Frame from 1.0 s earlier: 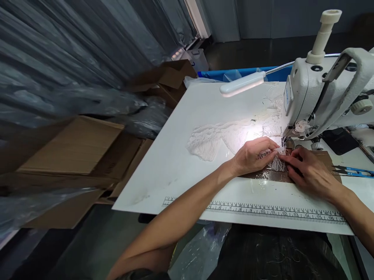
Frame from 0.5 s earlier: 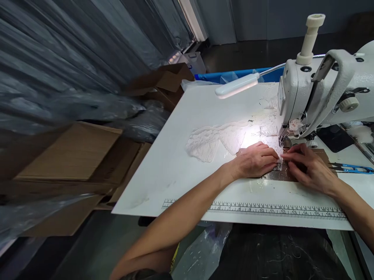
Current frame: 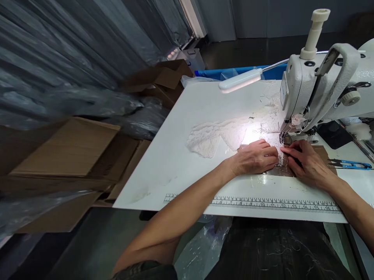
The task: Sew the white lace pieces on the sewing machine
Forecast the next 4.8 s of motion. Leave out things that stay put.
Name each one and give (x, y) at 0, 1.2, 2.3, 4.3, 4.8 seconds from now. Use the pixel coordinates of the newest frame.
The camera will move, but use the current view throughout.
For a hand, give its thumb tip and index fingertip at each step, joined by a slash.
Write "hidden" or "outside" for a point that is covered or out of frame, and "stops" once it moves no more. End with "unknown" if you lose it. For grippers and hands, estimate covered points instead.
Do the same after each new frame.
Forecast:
white lace piece: (274, 149) (271, 140) (266, 132) (270, 127) (270, 127)
white lace piece: (220, 135) (220, 135) (220, 135) (224, 137) (261, 161)
left hand: (276, 159)/(273, 162) (276, 164)/(275, 154) (278, 162)/(278, 140) (219, 134)/(225, 139) (310, 200)/(310, 174)
right hand: (288, 157)/(279, 148) (287, 154)/(278, 147) (294, 139)/(290, 149) unknown

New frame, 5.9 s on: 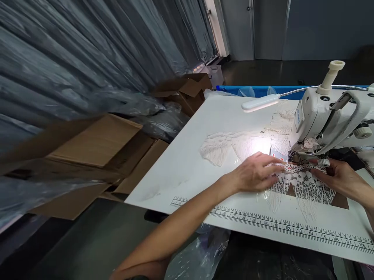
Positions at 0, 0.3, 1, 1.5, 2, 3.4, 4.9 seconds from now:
white lace piece: (293, 184) (292, 185) (274, 185) (273, 182) (273, 182) (272, 182) (278, 176)
left hand: (277, 178)/(280, 170) (284, 198)/(282, 178) (268, 179)/(272, 159) (270, 175)/(269, 155) (268, 171)/(268, 158) (265, 172)/(265, 155) (284, 169)/(285, 161)
right hand: (309, 169)/(310, 166) (307, 177)/(313, 180) (295, 182)/(286, 172) (291, 172)/(282, 162) (295, 178)/(283, 173) (295, 189)/(282, 182) (297, 180)/(286, 173)

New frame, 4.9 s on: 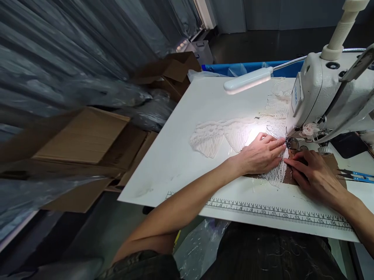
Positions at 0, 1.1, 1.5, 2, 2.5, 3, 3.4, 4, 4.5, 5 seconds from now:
white lace piece: (275, 165) (277, 161) (279, 158) (275, 153) (279, 152) (278, 156) (278, 156) (279, 151) stops
left hand: (281, 157)/(282, 149) (282, 157)/(280, 154) (283, 153)/(282, 146) (278, 132)/(278, 132) (283, 163)/(281, 159) (282, 157)/(277, 162) (284, 164)/(282, 162) (282, 161)/(284, 161) (281, 163)/(276, 167) (282, 165)/(279, 167)
right hand: (294, 168)/(283, 162) (293, 164)/(284, 157) (291, 160)/(283, 151) (294, 162)/(283, 154) (302, 159)/(295, 150) (285, 176)/(284, 161) (289, 166)/(286, 169) (294, 172)/(282, 167) (294, 176)/(282, 174) (295, 162)/(285, 152)

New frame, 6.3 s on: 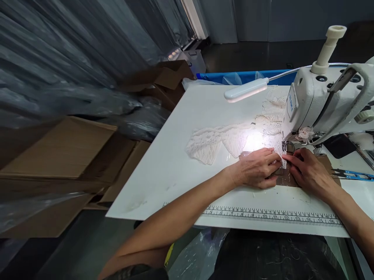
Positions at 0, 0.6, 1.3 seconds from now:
white lace piece: (274, 148) (274, 143) (271, 138)
left hand: (277, 174)/(277, 168) (280, 173)/(279, 161) (281, 170)/(281, 153)

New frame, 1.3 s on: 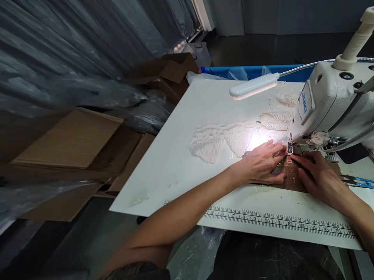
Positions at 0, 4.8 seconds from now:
white lace piece: (225, 138) (298, 178)
left hand: (286, 174)/(286, 156) (283, 183)/(282, 174)

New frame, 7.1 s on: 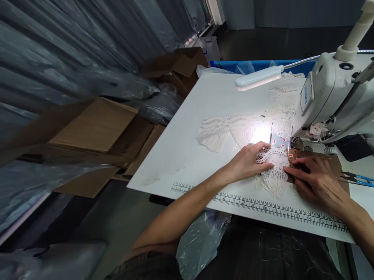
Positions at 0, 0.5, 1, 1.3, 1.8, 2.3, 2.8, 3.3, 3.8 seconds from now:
white lace piece: (274, 169) (273, 169) (275, 171) (276, 172) (277, 165) (278, 164) (279, 162) (282, 162) (282, 159)
left hand: (272, 165)/(272, 149) (264, 152)/(266, 148) (275, 156)/(274, 152) (283, 169)/(282, 158) (288, 158)/(287, 145) (285, 157)/(288, 145) (285, 156)/(289, 146) (286, 158)/(282, 158) (286, 156)/(285, 151)
right hand: (296, 177)/(283, 169) (297, 175)/(283, 169) (295, 176)/(283, 169) (296, 175)/(283, 169) (297, 167)/(286, 159) (297, 167)/(286, 158) (296, 166)/(286, 159) (295, 166)/(287, 158) (295, 161)/(287, 150)

